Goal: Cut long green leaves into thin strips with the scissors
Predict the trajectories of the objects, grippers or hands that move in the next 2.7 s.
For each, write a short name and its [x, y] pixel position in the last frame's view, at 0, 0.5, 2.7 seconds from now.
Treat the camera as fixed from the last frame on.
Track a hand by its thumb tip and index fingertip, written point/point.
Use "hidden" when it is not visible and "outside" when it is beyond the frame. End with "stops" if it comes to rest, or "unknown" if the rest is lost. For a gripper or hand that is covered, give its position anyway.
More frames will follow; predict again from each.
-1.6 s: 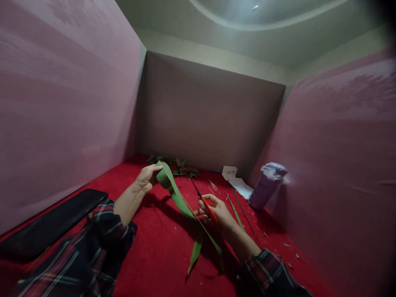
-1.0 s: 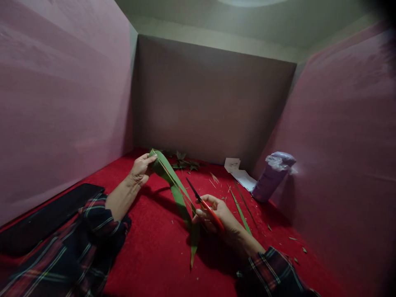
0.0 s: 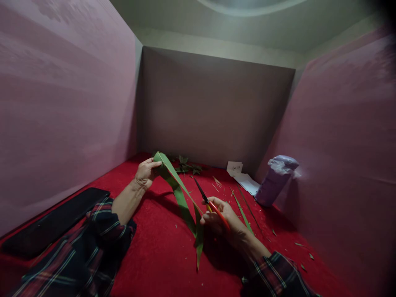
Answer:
right hand: [204, 215]/[205, 204] [206, 212]/[207, 203] [202, 220]/[198, 212]

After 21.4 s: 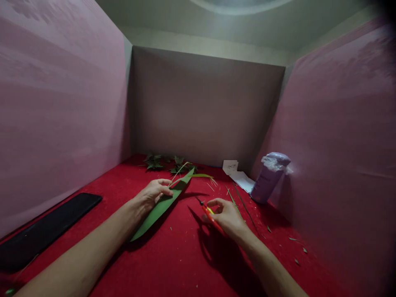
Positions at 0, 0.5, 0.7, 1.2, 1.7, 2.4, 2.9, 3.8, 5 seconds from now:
left hand: [173, 194]/[173, 183] [189, 196]/[186, 189] [198, 202]/[192, 193] [198, 205]/[205, 199] [203, 232]/[209, 220] [188, 190]/[184, 185] [193, 200]/[193, 195] [192, 196]/[189, 190] [175, 177]/[171, 174]
right hand: [205, 216]/[207, 207] [203, 200]/[207, 203] [203, 203]/[212, 198] [211, 199]/[221, 193] [217, 194]/[225, 190] [197, 210]/[205, 201] [199, 209]/[206, 200] [199, 210]/[206, 199] [195, 220]/[199, 215]

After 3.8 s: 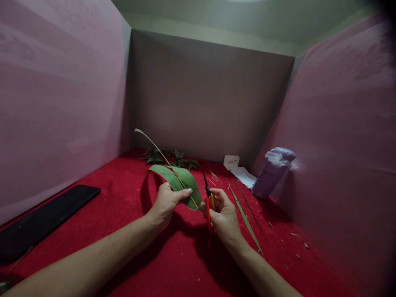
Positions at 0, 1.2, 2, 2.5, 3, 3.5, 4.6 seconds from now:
left hand: [194, 189]/[190, 183] [176, 169]/[172, 166] [180, 172]/[175, 168] [180, 173]/[176, 170] [180, 173]/[176, 170] [179, 172]/[176, 169] [181, 174]/[178, 172]
right hand: [201, 204]/[208, 193] [197, 214]/[200, 209] [196, 214]/[199, 209] [196, 211]/[200, 209] [195, 212]/[199, 210] [194, 212]/[198, 206] [192, 216]/[197, 210]

